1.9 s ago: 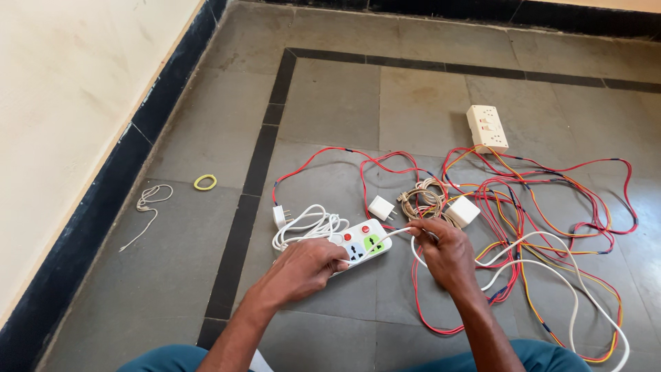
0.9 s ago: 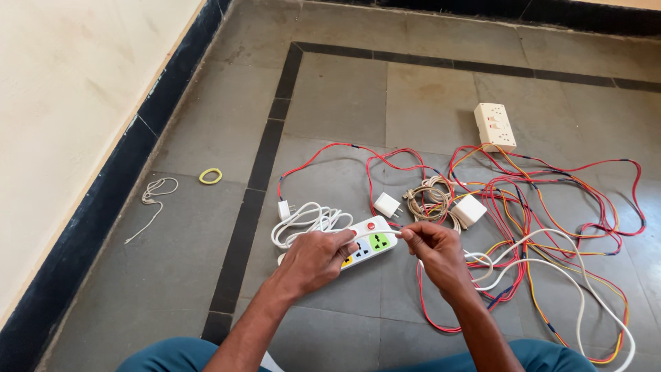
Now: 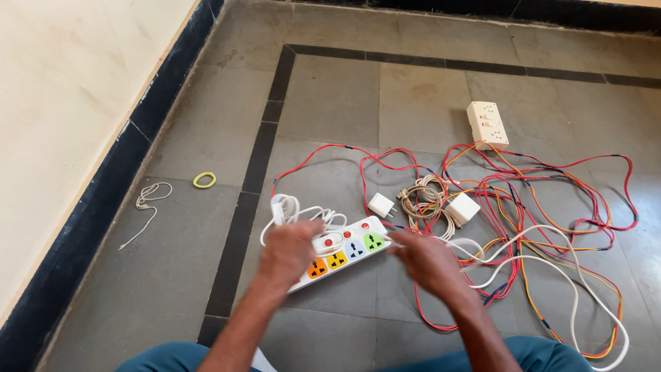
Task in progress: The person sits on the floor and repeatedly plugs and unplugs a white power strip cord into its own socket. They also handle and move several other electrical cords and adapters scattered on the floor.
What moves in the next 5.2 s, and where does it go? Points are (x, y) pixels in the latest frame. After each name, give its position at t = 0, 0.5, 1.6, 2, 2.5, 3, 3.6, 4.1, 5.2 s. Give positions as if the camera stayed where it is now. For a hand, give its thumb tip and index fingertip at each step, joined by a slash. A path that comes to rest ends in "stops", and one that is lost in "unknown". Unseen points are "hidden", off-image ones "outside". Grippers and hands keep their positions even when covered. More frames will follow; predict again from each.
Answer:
white power strip cord: (356, 235) (368, 215) (364, 256) (377, 239) (355, 249) (364, 225) (357, 247) (372, 237) (362, 235)
left hand: (309, 234)/(323, 226) (275, 207)/(277, 204) (356, 256)/(351, 255) (334, 244)/(335, 241) (353, 250)/(341, 239) (339, 224)/(339, 228) (335, 227)/(341, 226) (334, 223)/(346, 244) (340, 224)/(329, 233)
right hand: (396, 255)/(393, 239) (464, 215)/(447, 220) (369, 264)/(359, 241) (423, 240)/(411, 231) (373, 259)/(368, 247) (387, 245)/(383, 229) (372, 261)/(362, 262) (411, 245)/(392, 236) (383, 243)/(377, 236)

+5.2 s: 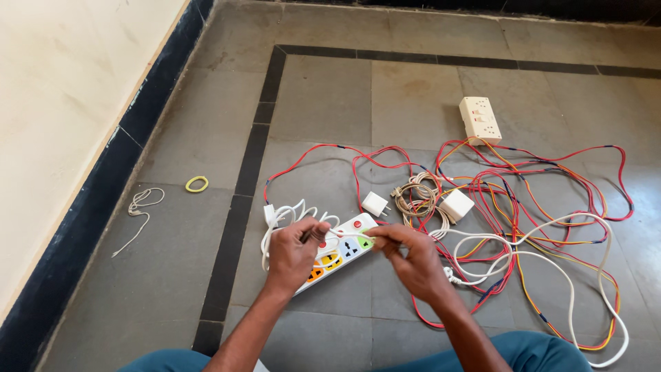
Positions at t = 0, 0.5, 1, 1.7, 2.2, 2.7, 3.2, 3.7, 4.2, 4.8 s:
white power strip cord: (353, 235) (362, 235) (361, 252) (369, 239) (368, 250) (373, 250) (375, 248) (368, 234) (356, 240) (379, 216)
white power strip with colored sockets: (330, 250) (330, 250) (330, 250) (330, 250) (330, 250) (330, 250) (330, 250) (335, 245) (322, 223) (328, 214)
left hand: (331, 224)/(321, 234) (349, 245)/(351, 246) (331, 250)/(331, 250) (339, 253)/(331, 249) (332, 254)/(328, 250) (320, 241)/(324, 241) (318, 282)/(328, 237) (308, 259)/(333, 219) (316, 249)/(323, 212) (326, 234)/(330, 230)
right hand: (375, 242)/(368, 235) (373, 240)/(376, 241) (371, 268)/(392, 273) (406, 242)/(387, 227) (410, 259)/(394, 254) (383, 267)/(387, 281) (385, 253)/(390, 250) (398, 238)/(387, 231) (387, 247)/(378, 242) (432, 206)/(424, 196)

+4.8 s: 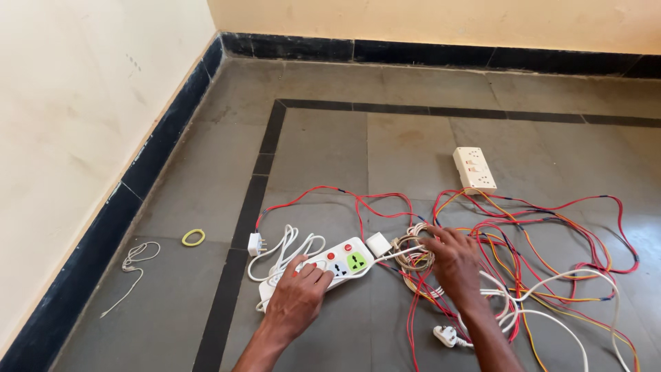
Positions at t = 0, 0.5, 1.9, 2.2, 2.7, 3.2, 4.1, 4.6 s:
white power strip cord: (377, 261) (348, 261) (367, 265) (345, 266) (361, 258) (360, 252) (354, 273) (345, 290)
white power strip with colored sockets: (321, 270) (321, 256) stops
left hand: (322, 284)/(327, 279) (336, 267)/(326, 261) (315, 250)/(308, 250) (322, 255)/(316, 257) (327, 269)/(326, 267) (320, 269)/(318, 267) (310, 282)/(328, 269) (301, 277)/(315, 262)
right hand: (432, 247)/(423, 237) (368, 262)/(363, 254) (381, 265)/(390, 230) (358, 277)/(348, 261) (389, 254)/(386, 245) (373, 265)/(369, 246) (396, 277)/(373, 265) (382, 301)/(361, 297)

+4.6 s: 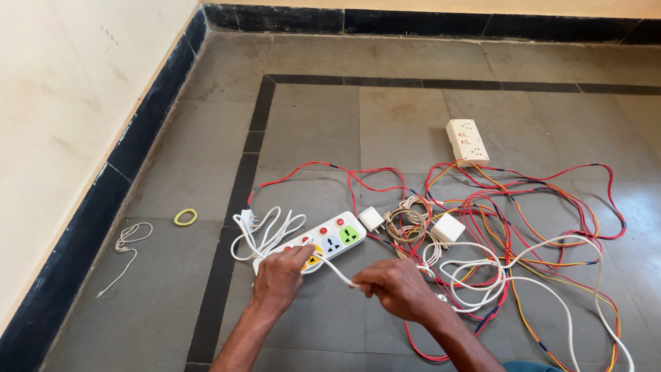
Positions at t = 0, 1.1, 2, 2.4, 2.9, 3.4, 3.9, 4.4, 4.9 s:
white power strip cord: (341, 275) (353, 257) (356, 252) (346, 259) (354, 253) (350, 259) (357, 262) (353, 265) (343, 259)
left hand: (297, 263)/(310, 248) (323, 266)/(328, 260) (317, 250)/(309, 245) (321, 251)/(317, 249) (330, 260)/(323, 254) (331, 266)/(328, 265) (340, 269)/(338, 265) (337, 265)/(329, 272) (330, 268)/(332, 263)
right hand: (377, 286)/(356, 281) (377, 258)/(373, 255) (384, 254)/(384, 251) (356, 271)/(359, 263) (376, 259)/(377, 257) (373, 263)/(370, 261) (373, 260)/(371, 253) (355, 273)/(383, 279) (363, 274)/(349, 254)

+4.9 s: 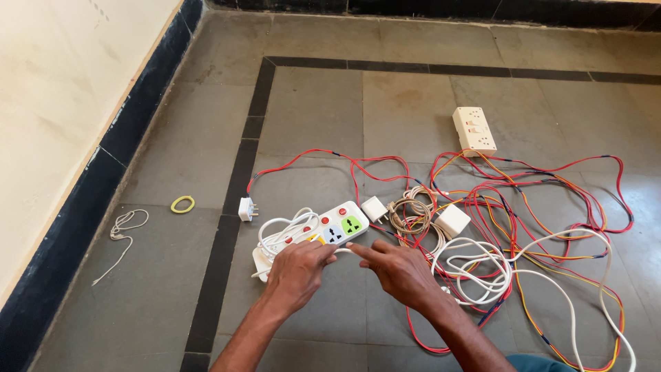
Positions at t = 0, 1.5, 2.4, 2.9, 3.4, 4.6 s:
white power strip cord: (345, 250) (362, 265) (360, 248) (365, 235) (367, 232) (389, 234)
left hand: (331, 259)/(333, 254) (346, 273)/(329, 263) (311, 239)/(301, 244) (320, 255)/(318, 253) (322, 250)/(310, 254) (305, 231)/(294, 236)
right hand: (365, 265)/(351, 245) (386, 258)/(390, 267) (404, 236)/(404, 226) (393, 232)/(399, 231) (396, 235)/(396, 228) (464, 263)/(469, 245)

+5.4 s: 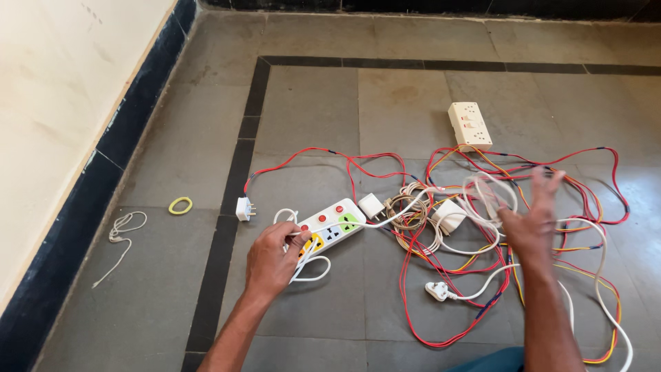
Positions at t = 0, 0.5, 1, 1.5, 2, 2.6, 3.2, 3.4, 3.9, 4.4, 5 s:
white power strip cord: (377, 224) (339, 248) (374, 228) (351, 233) (352, 255) (350, 258) (364, 233) (364, 229) (350, 255) (360, 220) (348, 245)
left hand: (309, 233)/(298, 235) (329, 247)/(319, 245) (324, 242)/(324, 240) (326, 246)/(335, 233) (329, 253)/(336, 252) (345, 266)/(347, 278) (313, 244)/(320, 238) (315, 242)/(319, 235) (326, 239)/(314, 220) (306, 244)/(309, 207) (321, 233)/(331, 240)
right hand: (499, 206)/(538, 163) (354, 270)/(347, 242) (401, 226)/(400, 216) (371, 248)/(356, 227) (383, 257)/(362, 252) (374, 261)/(360, 255) (410, 240)/(398, 239) (397, 237)/(386, 223) (362, 258)/(358, 249) (389, 237)/(380, 220) (374, 245)/(365, 232)

